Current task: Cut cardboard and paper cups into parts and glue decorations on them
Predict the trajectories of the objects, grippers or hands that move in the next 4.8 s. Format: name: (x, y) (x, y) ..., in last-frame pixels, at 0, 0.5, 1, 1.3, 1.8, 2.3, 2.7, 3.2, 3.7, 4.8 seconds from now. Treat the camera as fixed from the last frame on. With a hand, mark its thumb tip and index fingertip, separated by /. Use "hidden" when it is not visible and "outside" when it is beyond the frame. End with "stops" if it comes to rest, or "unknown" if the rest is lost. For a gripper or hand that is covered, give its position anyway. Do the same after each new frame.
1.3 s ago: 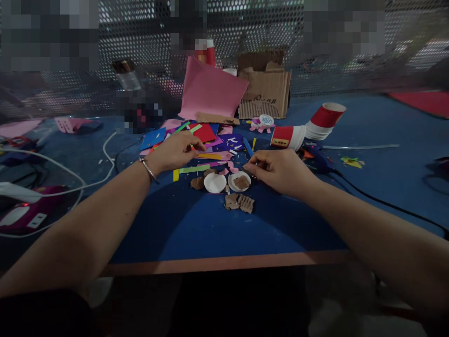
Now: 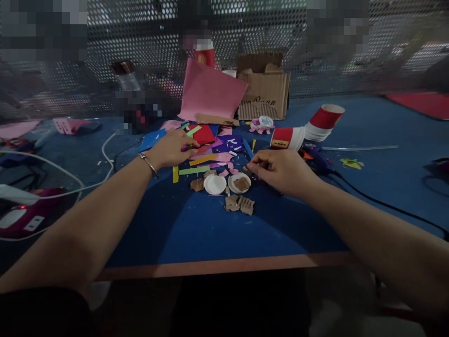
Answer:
yellow paper sheet: hidden hidden hidden hidden hidden hidden (197, 116) (214, 116) (198, 140) hidden
orange paper strip: (203, 160) (203, 160) (203, 160) (203, 160) (203, 160) (203, 160) (203, 160) (203, 160) (203, 160) (219, 137)
scissors with dark red handles: (253, 168) (254, 168) (254, 168) (254, 167) (255, 168) (254, 168) (254, 167) (254, 167) (255, 169) (267, 179)
bunch of colored paper scraps: (187, 137) (181, 134) (179, 137) (179, 136) (178, 136) (180, 136) (171, 140) stops
left hand: (199, 152)/(199, 148) (208, 142)/(209, 144) (201, 136)/(204, 132) (200, 133)/(201, 125) (198, 133)/(201, 127) (196, 118)/(195, 118) (198, 105)/(197, 102) (209, 135)/(208, 136) (188, 145)/(187, 146) (217, 147)/(213, 147)
right hand: (249, 166)/(252, 170) (249, 166)/(252, 171) (250, 165)/(252, 171) (249, 167)/(251, 171) (249, 167)/(251, 172) (249, 167)/(251, 171) (250, 166)/(252, 171) (250, 163)/(251, 168) (251, 164)/(253, 169) (259, 170)/(267, 174)

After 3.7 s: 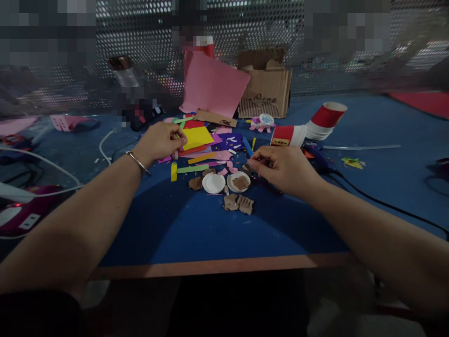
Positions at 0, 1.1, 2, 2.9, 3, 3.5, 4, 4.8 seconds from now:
orange paper strip: (202, 158) (218, 135) (230, 149) (228, 146) (228, 144) (238, 150) (240, 151) (228, 148)
scissors with dark red handles: (255, 168) (267, 178) (255, 156) (252, 156) (252, 156) (250, 159) (251, 160) (252, 156)
left hand: (187, 143)/(186, 144) (216, 145)/(212, 145) (235, 156)/(226, 153) (235, 160)/(235, 136) (238, 161)/(238, 133) (248, 171)/(252, 136) (246, 174)/(254, 137) (196, 176)/(210, 164)
right hand: (250, 163)/(252, 168) (258, 169)/(267, 173) (251, 162)/(261, 159) (247, 152)/(249, 160) (247, 153)/(249, 162) (244, 157)/(250, 167) (246, 157)/(254, 170) (245, 157)/(253, 165)

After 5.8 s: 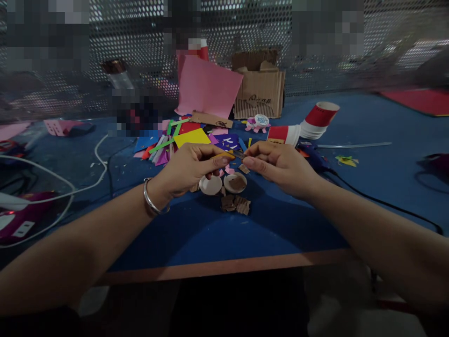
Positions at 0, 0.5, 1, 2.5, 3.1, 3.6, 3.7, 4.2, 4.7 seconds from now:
orange paper strip: (226, 155) (234, 162) (236, 157) (228, 157) (229, 153) (230, 155) (231, 158) (216, 147) (220, 151)
scissors with dark red handles: (244, 157) (244, 161) (251, 158) (246, 158) (246, 157) (247, 157) (248, 156) (253, 168) (254, 167)
left hand: (236, 161)/(231, 165) (245, 169)/(242, 170) (242, 164)/(245, 161) (237, 161)/(224, 144) (232, 157)/(216, 143) (233, 159)/(219, 146) (232, 158)/(221, 145) (212, 140)/(210, 140) (217, 150)/(211, 145)
right hand: (238, 161)/(244, 165) (238, 162)/(244, 170) (246, 148)/(249, 158) (238, 159)/(243, 166) (237, 161)/(245, 166) (241, 157)/(248, 166) (244, 153)/(250, 163) (248, 172)/(259, 173) (248, 170)/(256, 169)

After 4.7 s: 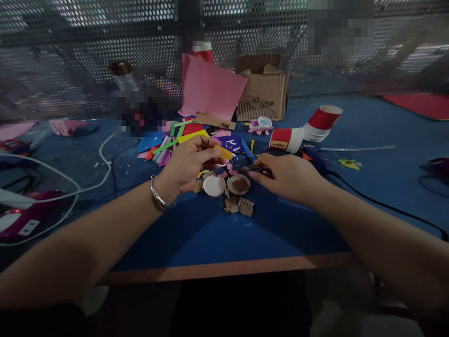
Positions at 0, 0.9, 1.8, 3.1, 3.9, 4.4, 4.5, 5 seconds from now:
orange paper strip: (224, 153) (232, 155) (234, 156) (225, 154) (231, 199) (232, 224) (232, 225) (237, 226)
scissors with dark red handles: (257, 169) (250, 162) (248, 161) (257, 169) (259, 172) (256, 181) stops
left hand: (221, 151)/(216, 147) (230, 159)/(222, 143) (234, 161)/(225, 142) (225, 153)/(217, 152) (231, 199)/(235, 201) (237, 220)/(232, 213) (237, 220)/(232, 212) (240, 218)/(235, 213)
right hand: (251, 172)/(259, 171) (245, 164)/(251, 168) (245, 165)/(251, 170) (251, 172)/(256, 168) (253, 175)/(258, 173) (261, 172)/(268, 178) (262, 171)/(271, 177) (261, 160)/(250, 164)

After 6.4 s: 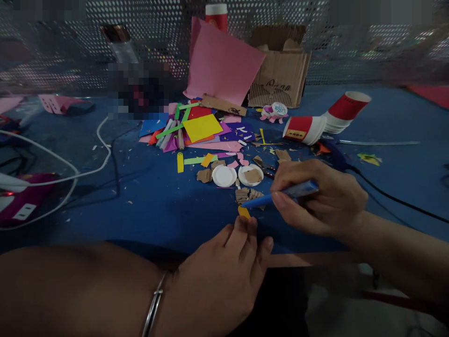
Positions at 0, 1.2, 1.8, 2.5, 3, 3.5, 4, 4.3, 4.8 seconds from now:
scissors with dark red handles: (268, 171) (268, 171) (268, 171) (268, 171) (268, 171) (268, 171) (268, 171) (281, 172) (287, 168)
blue pen: hidden hidden hidden hidden hidden (304, 139) (273, 155) (254, 146) (254, 146)
left hand: (258, 268)/(270, 240) (262, 272)/(278, 246) (264, 274)/(280, 250) (264, 274)/(282, 251) (257, 241)/(266, 226) (212, 160)/(207, 158) (212, 159)/(206, 159) (208, 161)/(198, 159) (203, 163)/(198, 161)
right hand: (271, 191)/(271, 194) (271, 197)/(274, 200) (271, 194)/(274, 196) (271, 194)/(276, 195) (301, 167)/(304, 174) (286, 145)/(286, 144) (275, 154)/(282, 157) (270, 172)/(279, 172) (275, 171)/(279, 172)

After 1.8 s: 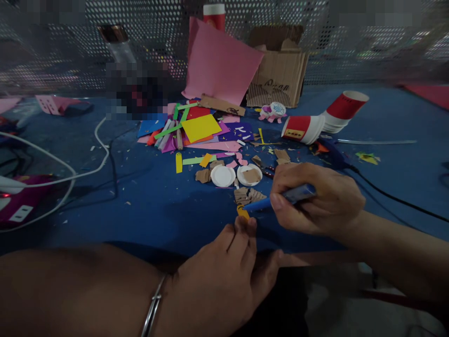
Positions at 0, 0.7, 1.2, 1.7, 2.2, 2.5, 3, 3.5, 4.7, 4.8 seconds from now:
small orange paper offcut: (206, 160) (206, 160) (206, 160) (206, 159) (206, 160) (205, 160) (203, 161) (219, 145) (251, 163) (251, 163)
scissors with dark red handles: (267, 171) (267, 171) (267, 171) (267, 171) (267, 171) (279, 171) (284, 168) (290, 156) (278, 156) (279, 156)
blue pen: (278, 198) hidden hidden (297, 138) (271, 154) (252, 146) stops
left hand: (263, 274)/(280, 250) (264, 274)/(281, 250) (256, 241)/(265, 225) (211, 160)/(206, 158) (211, 159)/(205, 159) (206, 161)/(197, 159) (202, 163)/(197, 161) (226, 152)/(216, 149) (270, 160)/(240, 162) (272, 160)/(240, 163)
right hand: (270, 193)/(273, 196) (270, 194)/(274, 194) (299, 166)/(302, 173) (284, 144)/(284, 143) (274, 154)/(280, 156) (269, 172)/(278, 171) (274, 170)/(277, 171) (282, 152)/(287, 157) (252, 162)/(254, 163) (252, 162)/(255, 164)

